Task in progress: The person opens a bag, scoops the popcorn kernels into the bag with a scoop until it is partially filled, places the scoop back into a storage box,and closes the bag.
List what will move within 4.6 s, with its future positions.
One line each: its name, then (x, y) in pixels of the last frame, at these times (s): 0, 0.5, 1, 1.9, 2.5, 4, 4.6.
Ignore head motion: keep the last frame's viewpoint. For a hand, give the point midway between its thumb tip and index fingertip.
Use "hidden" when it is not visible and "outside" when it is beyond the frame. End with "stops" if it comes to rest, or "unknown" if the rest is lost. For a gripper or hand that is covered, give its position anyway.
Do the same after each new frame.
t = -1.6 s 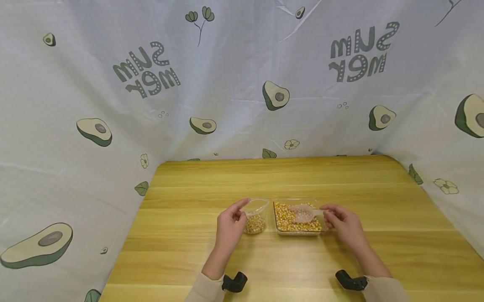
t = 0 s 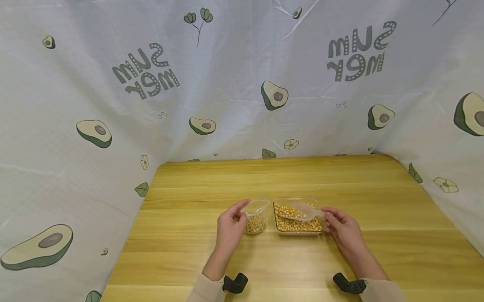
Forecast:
translucent plastic scoop: (299, 211) (304, 210) (303, 207) (295, 200) (280, 199) (269, 201) (268, 200)
right hand: (334, 212) (338, 213) (339, 209) (331, 200) (315, 196) (303, 193) (301, 191)

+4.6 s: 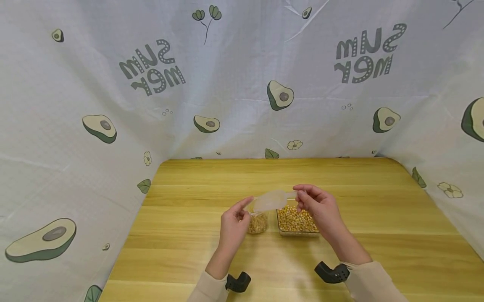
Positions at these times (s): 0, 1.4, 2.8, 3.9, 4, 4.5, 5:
translucent plastic scoop: (271, 200) (276, 203) (312, 213) (311, 218) (310, 218) (305, 220) (304, 220)
right hand: (306, 192) (312, 198) (347, 209) (343, 213) (341, 214) (334, 216) (335, 216)

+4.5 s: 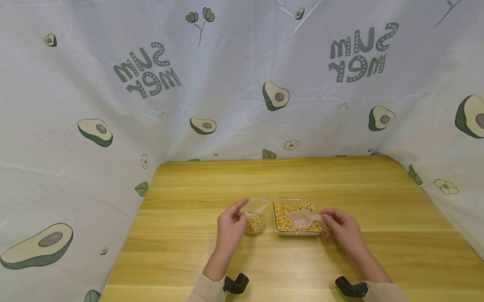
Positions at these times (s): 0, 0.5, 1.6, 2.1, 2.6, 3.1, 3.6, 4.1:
translucent plastic scoop: (302, 219) (302, 219) (306, 218) (305, 218) (306, 218) (306, 215) (304, 209) (301, 206)
right hand: (332, 215) (332, 215) (339, 215) (339, 217) (339, 216) (342, 214) (341, 209) (337, 204)

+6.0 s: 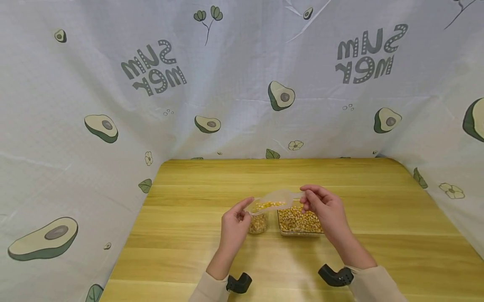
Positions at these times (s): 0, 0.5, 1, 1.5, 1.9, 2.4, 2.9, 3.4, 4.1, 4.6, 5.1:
translucent plastic scoop: (275, 200) (274, 200) (273, 200) (277, 200) (290, 200) (313, 205) (321, 211) (324, 214) (318, 216) (314, 216) (308, 218)
right hand: (313, 191) (306, 190) (307, 192) (313, 192) (328, 194) (350, 201) (357, 206) (354, 208) (347, 210) (344, 213) (338, 216)

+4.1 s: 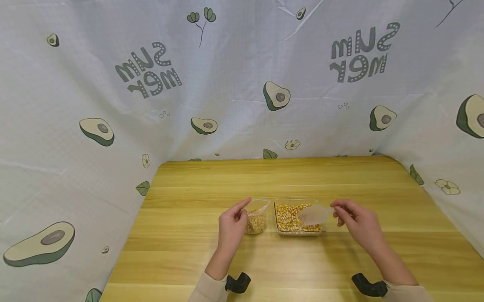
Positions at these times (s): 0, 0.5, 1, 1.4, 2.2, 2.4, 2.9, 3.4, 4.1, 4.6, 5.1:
translucent plastic scoop: (315, 215) (311, 215) (305, 217) (303, 217) (303, 216) (303, 216) (305, 215) (302, 207) (285, 198) (273, 199) (268, 200)
right hand: (344, 208) (341, 211) (335, 214) (334, 214) (334, 215) (334, 215) (337, 213) (336, 205) (320, 193) (309, 191) (304, 190)

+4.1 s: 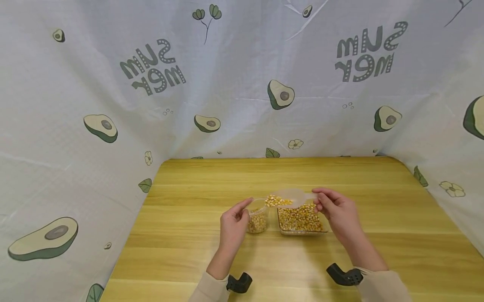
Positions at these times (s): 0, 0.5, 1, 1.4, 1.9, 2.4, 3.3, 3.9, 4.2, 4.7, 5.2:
translucent plastic scoop: (288, 198) (276, 198) (271, 199) (270, 200) (269, 200) (271, 200) (285, 201) (304, 205) (312, 211) (317, 218) (314, 219)
right hand: (324, 193) (313, 191) (307, 190) (304, 189) (301, 190) (306, 192) (321, 197) (342, 203) (348, 208) (352, 212) (348, 213)

